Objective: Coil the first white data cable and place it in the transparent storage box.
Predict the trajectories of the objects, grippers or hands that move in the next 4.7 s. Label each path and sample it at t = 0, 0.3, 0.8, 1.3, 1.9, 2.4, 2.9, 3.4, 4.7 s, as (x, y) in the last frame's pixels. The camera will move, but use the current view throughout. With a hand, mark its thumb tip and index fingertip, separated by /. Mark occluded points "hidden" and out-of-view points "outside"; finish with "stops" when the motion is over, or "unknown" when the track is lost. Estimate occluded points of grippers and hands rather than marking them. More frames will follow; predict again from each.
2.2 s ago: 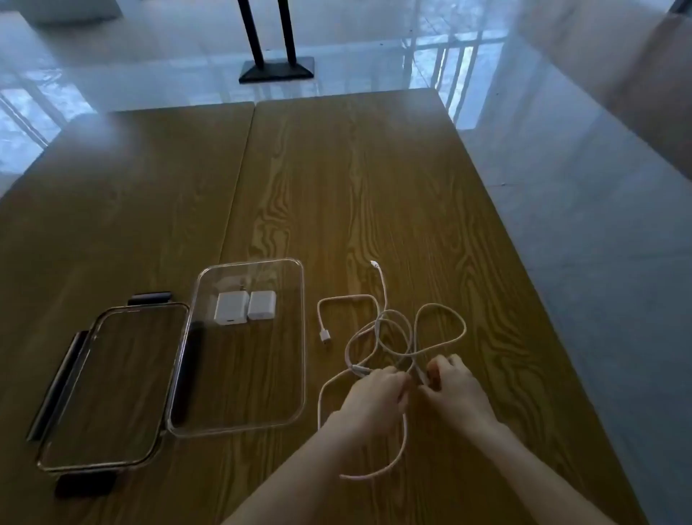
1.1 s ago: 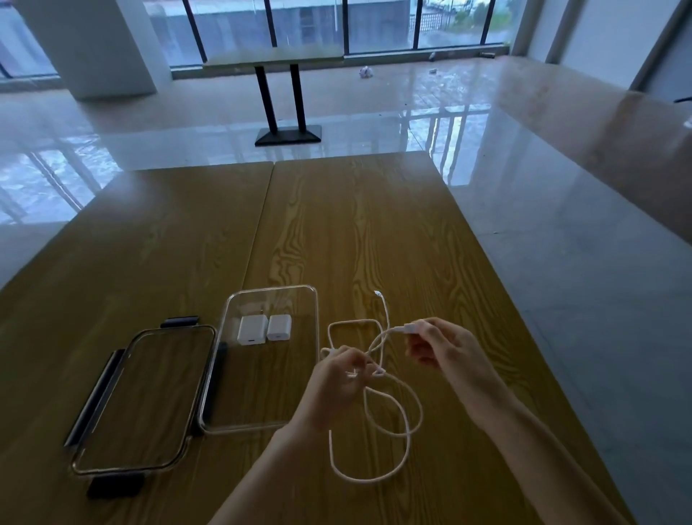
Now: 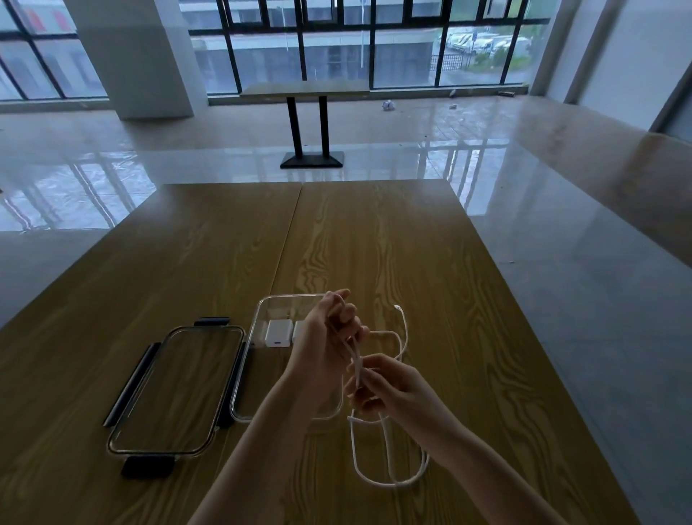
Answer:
white data cable: (356, 363) (357, 362) (354, 361) (340, 382) (379, 367) (375, 355) (370, 341) (329, 327) (370, 344)
left hand: (337, 290)/(350, 291) (333, 297)/(358, 298) (340, 329)/(354, 322) (303, 321)/(321, 323) (376, 373)/(391, 384) (367, 358)/(380, 370) (374, 337)/(390, 346) (333, 313)/(344, 319) (376, 347)/(400, 358)
right hand: (357, 373)/(343, 377) (363, 373)/(344, 375) (363, 370)/(339, 380) (393, 381)/(393, 393) (388, 338)/(385, 349) (388, 356)/(378, 356) (378, 335)/(370, 335) (360, 396)/(355, 414) (387, 342)/(388, 350)

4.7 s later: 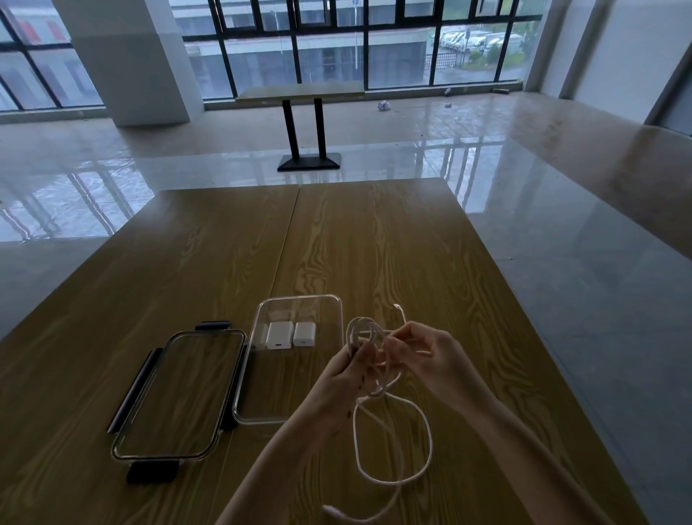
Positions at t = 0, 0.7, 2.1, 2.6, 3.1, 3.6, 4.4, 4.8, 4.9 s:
white data cable: (367, 341) (334, 317) (363, 357) (367, 374) (377, 359) (370, 365) (333, 315) (376, 348) (359, 320)
left hand: (372, 345)/(396, 355) (341, 310)/(355, 315) (377, 374)/(383, 385) (363, 351)/(387, 391) (367, 367)/(382, 379) (365, 382)/(372, 394) (328, 323)/(330, 328) (359, 356)/(367, 359) (347, 338)/(357, 343)
right hand: (383, 339)/(384, 347) (371, 366)/(346, 387) (375, 329)/(368, 324) (381, 344)/(377, 350) (387, 340)/(382, 344) (376, 342)/(372, 342) (356, 355)/(349, 360) (375, 315)/(367, 313) (370, 324)/(360, 330)

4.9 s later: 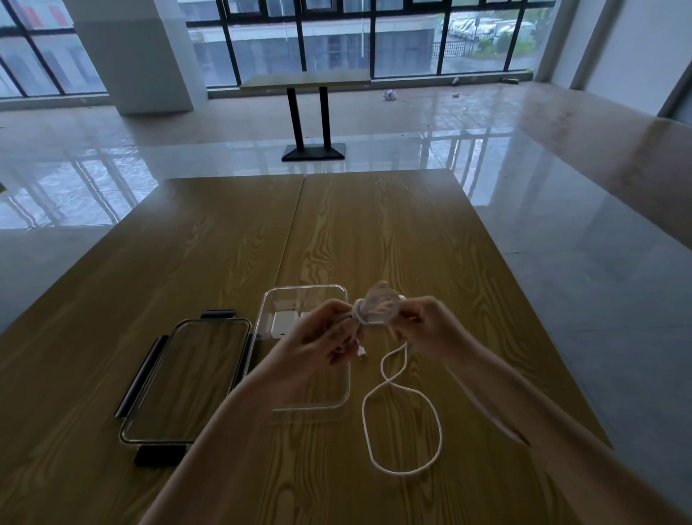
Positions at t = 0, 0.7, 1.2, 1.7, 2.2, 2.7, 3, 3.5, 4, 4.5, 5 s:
white data cable: (368, 310) (370, 349) (342, 316) (392, 354) (359, 309) (365, 306) (374, 311) (380, 329) (381, 330) (381, 336) (384, 346)
left hand: (356, 327)/(365, 333) (357, 359)/(369, 357) (337, 327)/(344, 324) (381, 363)/(392, 365) (352, 325)/(367, 321) (362, 320)/(370, 318) (366, 328)/(378, 324) (369, 345)/(382, 335) (372, 348)/(383, 339) (370, 352)/(383, 349) (377, 363)/(384, 361)
right hand: (377, 314)/(368, 320) (370, 293)/(363, 297) (359, 356)/(356, 359) (386, 314)/(378, 312) (378, 339)/(362, 331) (373, 331)/(367, 321) (393, 317)/(383, 345) (390, 330)/(398, 361) (383, 326)/(385, 348) (392, 332)/(380, 332) (396, 331)/(391, 321)

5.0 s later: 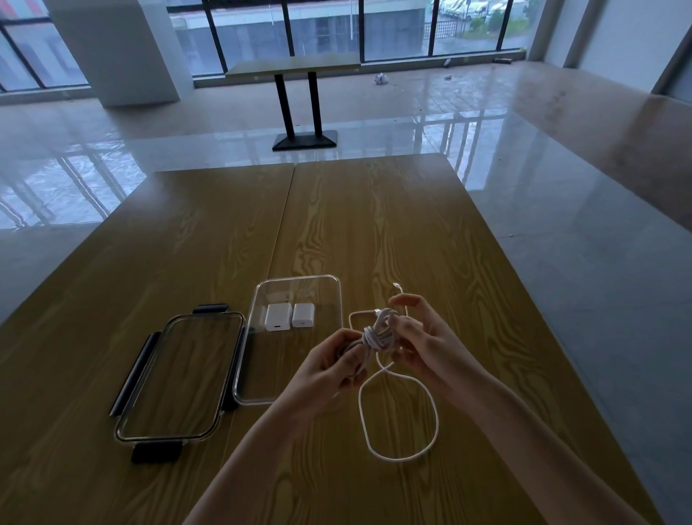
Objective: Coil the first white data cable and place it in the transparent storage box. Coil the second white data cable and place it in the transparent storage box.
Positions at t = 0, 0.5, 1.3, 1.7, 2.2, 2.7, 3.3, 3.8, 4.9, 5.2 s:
white data cable: (375, 336) (374, 335) (338, 349) (302, 357) (275, 332) (278, 340) (274, 339) stops
white data cable: (384, 369) (384, 369) (384, 369) (384, 369) (384, 369) (384, 369) (384, 369) (384, 369) (385, 347) (387, 332)
left hand: (368, 353)/(377, 350) (363, 353)/(374, 349) (335, 369)/(337, 348) (301, 367)/(298, 351) (270, 340)/(276, 327) (280, 350)/(275, 339) (285, 348)/(282, 339) (292, 325)/(302, 316) (398, 380)/(411, 384) (387, 354)/(398, 356)
right hand: (387, 320)/(382, 309) (396, 309)/(384, 303) (349, 340)/(349, 329) (304, 357)/(310, 346) (279, 336)/(282, 326) (286, 342)/(282, 336) (283, 346)/(279, 332) (311, 320)/(306, 303) (403, 383)/(399, 378) (405, 387)/(404, 382)

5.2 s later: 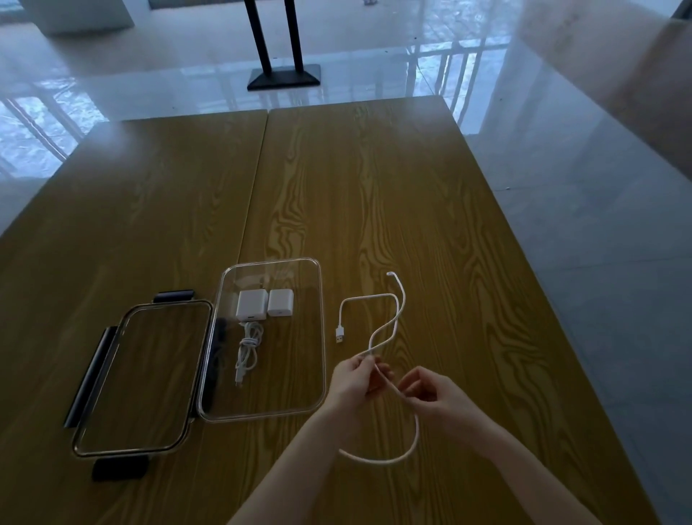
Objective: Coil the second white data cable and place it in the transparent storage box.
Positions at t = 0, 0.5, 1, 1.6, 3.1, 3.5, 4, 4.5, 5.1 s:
white data cable: (374, 359) (376, 356) (377, 376) (379, 383) (240, 433) (220, 442) (211, 442) (225, 406) (239, 386)
left hand: (374, 357)/(388, 361) (376, 360)/(392, 358) (375, 386)/(392, 393) (378, 389)/(399, 400) (216, 361)/(239, 357) (222, 376)/(248, 377) (202, 373)/(227, 369) (202, 370)/(222, 375) (218, 386)/(233, 395)
right hand: (395, 399)/(394, 394) (404, 345)/(386, 346) (400, 322)/(386, 322) (408, 310)/(394, 335) (230, 355)/(226, 354) (209, 363)/(204, 362) (227, 361)/(223, 356) (230, 399)/(219, 406) (237, 360)/(242, 347)

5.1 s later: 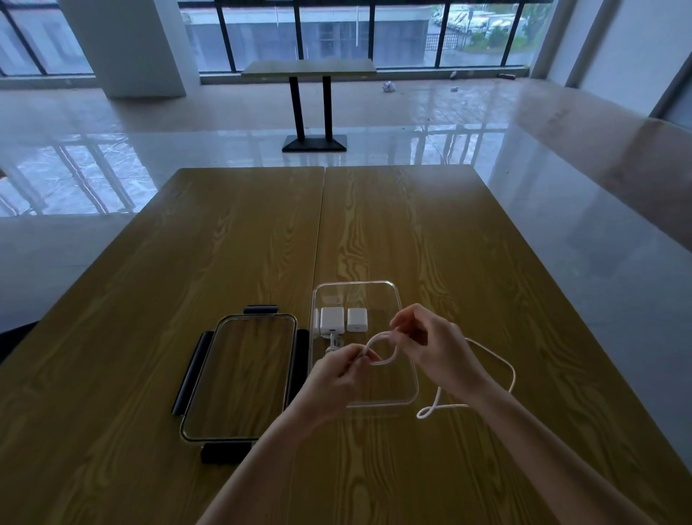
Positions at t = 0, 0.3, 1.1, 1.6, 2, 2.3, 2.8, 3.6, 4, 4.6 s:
white data cable: (384, 355) (370, 345) (379, 354) (372, 347) (355, 340) (348, 338) (380, 349) (371, 338) (378, 338) (354, 318)
left hand: (367, 355)/(383, 360) (352, 342)/(367, 337) (387, 356)/(402, 362) (381, 346)/(396, 353) (362, 324)/(374, 336) (350, 333)/(362, 343) (382, 352)/(395, 368) (378, 345)/(395, 358) (388, 342)/(407, 345) (366, 318)/(375, 334)
right hand: (388, 332)/(389, 323) (386, 338)/(380, 337) (390, 332)/(390, 334) (382, 325)/(369, 336) (366, 390)/(367, 406) (389, 381)/(386, 377) (385, 342)/(400, 329) (387, 340)/(376, 337) (383, 322)/(382, 319) (374, 343)/(345, 371)

